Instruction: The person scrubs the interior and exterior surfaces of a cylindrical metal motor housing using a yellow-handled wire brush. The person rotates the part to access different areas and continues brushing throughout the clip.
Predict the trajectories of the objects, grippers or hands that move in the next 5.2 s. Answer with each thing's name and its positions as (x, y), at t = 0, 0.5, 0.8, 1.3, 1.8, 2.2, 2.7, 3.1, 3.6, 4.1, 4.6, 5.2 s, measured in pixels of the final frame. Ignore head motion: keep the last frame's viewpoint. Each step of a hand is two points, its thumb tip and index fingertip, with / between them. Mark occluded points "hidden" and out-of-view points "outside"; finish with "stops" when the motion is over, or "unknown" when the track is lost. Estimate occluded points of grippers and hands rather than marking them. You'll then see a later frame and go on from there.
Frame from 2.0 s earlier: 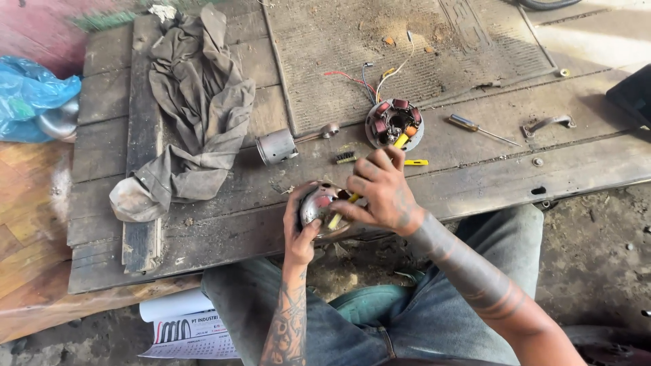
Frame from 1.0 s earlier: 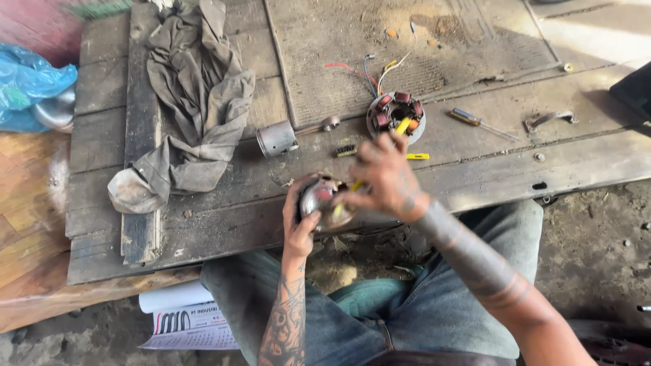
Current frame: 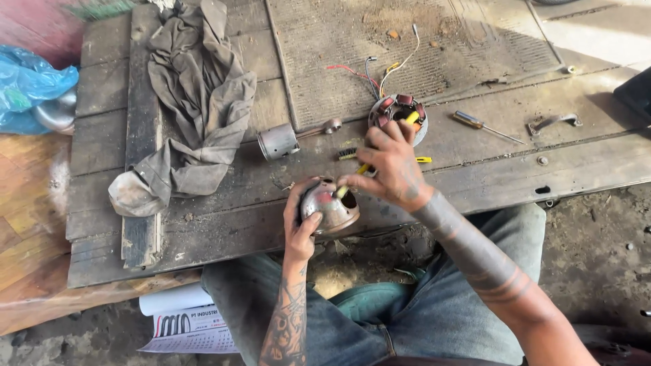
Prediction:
rounded metal motor housing: (330, 206) (324, 206) (335, 216) (372, 273) (417, 333) (363, 232) (352, 199) (347, 201) (346, 205) (349, 210) stops
yellow-handled wire brush: (377, 155) (368, 167) (428, 150) (446, 166) (447, 166) (447, 167) (436, 173) (417, 167) (411, 173) (412, 178) (416, 175) (402, 192)
left hand: (317, 214)/(317, 181) (311, 213)/(313, 178) (325, 222)/(322, 186) (357, 295)/(350, 235) outside/(387, 286) (366, 244)/(342, 192) (349, 207)/(341, 167) (343, 214)/(343, 174) (344, 216)/(347, 177) (346, 211)/(346, 181) (341, 206)/(349, 178) (336, 209)/(346, 184)
right hand: (339, 184)/(367, 167) (332, 198)/(357, 180) (380, 166)/(413, 160) (415, 168)/(434, 173) (418, 168)/(435, 174) (417, 169)/(437, 174) (406, 180)/(429, 179) (386, 174)/(409, 175) (375, 195)/(401, 184) (377, 195)/(403, 189) (381, 192)/(408, 185) (366, 218)/(395, 205)

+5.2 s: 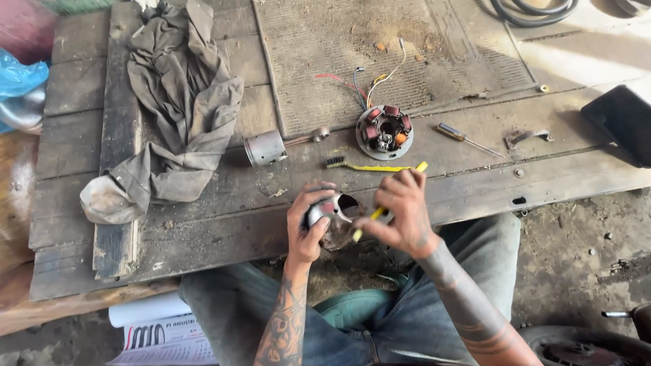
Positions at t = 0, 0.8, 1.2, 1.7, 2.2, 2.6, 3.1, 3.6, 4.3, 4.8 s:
yellow-handled wire brush: (390, 201) (389, 198) (390, 197) (375, 201) (369, 195) (375, 187) (373, 194) (392, 187) (390, 196) (386, 197)
right hand: (354, 226)/(382, 214) (352, 229)/(379, 212) (347, 229)/(377, 211) (332, 236)/(362, 218) (333, 232)/(360, 211) (337, 220)/(364, 203) (331, 232)/(361, 213) (347, 216)/(378, 202) (352, 225)/(381, 210) (351, 228)/(378, 212)

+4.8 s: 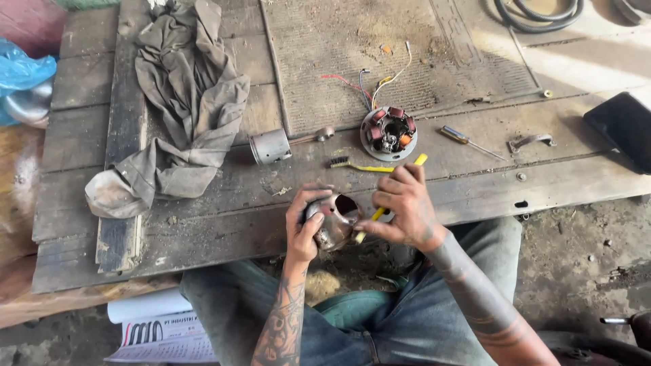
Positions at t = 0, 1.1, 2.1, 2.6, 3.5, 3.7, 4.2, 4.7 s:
rounded metal motor housing: (335, 221) (335, 217) (339, 222) (336, 217) (340, 217) (337, 215) (356, 227) (340, 219)
yellow-handled wire brush: (391, 198) (393, 181) (425, 168) (448, 247) (403, 234) (410, 234) stops
left hand: (319, 214)/(332, 193) (318, 209)/(331, 190) (321, 216)/(335, 195) (320, 215)/(326, 189) (337, 221)/(320, 213) (341, 222)/(320, 212) (370, 253)/(353, 206) (349, 243)/(361, 210)
right hand: (355, 229)/(382, 214) (366, 208)/(385, 191) (386, 179)/(412, 177) (449, 238)/(434, 244) (402, 228)/(388, 220) (406, 229)/(394, 223) (410, 227)/(401, 219) (410, 225)/(397, 221)

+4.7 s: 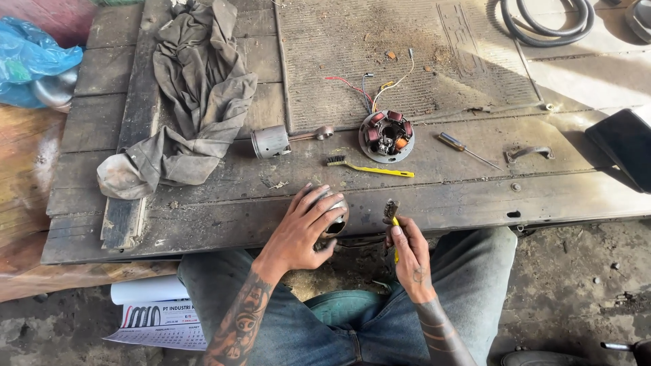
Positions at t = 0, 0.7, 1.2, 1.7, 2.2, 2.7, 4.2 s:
yellow-handled wire brush: (396, 232) (368, 251) (367, 247) (365, 248) (361, 245) (365, 241) (361, 245)
left hand: (337, 240)/(349, 208) (333, 207)/(325, 186) (331, 207)/(325, 187) (330, 207)/(323, 190) (330, 205)/(323, 188) (331, 201)/(323, 182) (326, 200)/(318, 184)
right hand: (397, 227)/(385, 223) (361, 233)/(358, 209) (363, 230)/(360, 205) (359, 237)/(356, 209) (359, 238)/(354, 212) (362, 228)/(358, 200) (357, 240)/(351, 214)

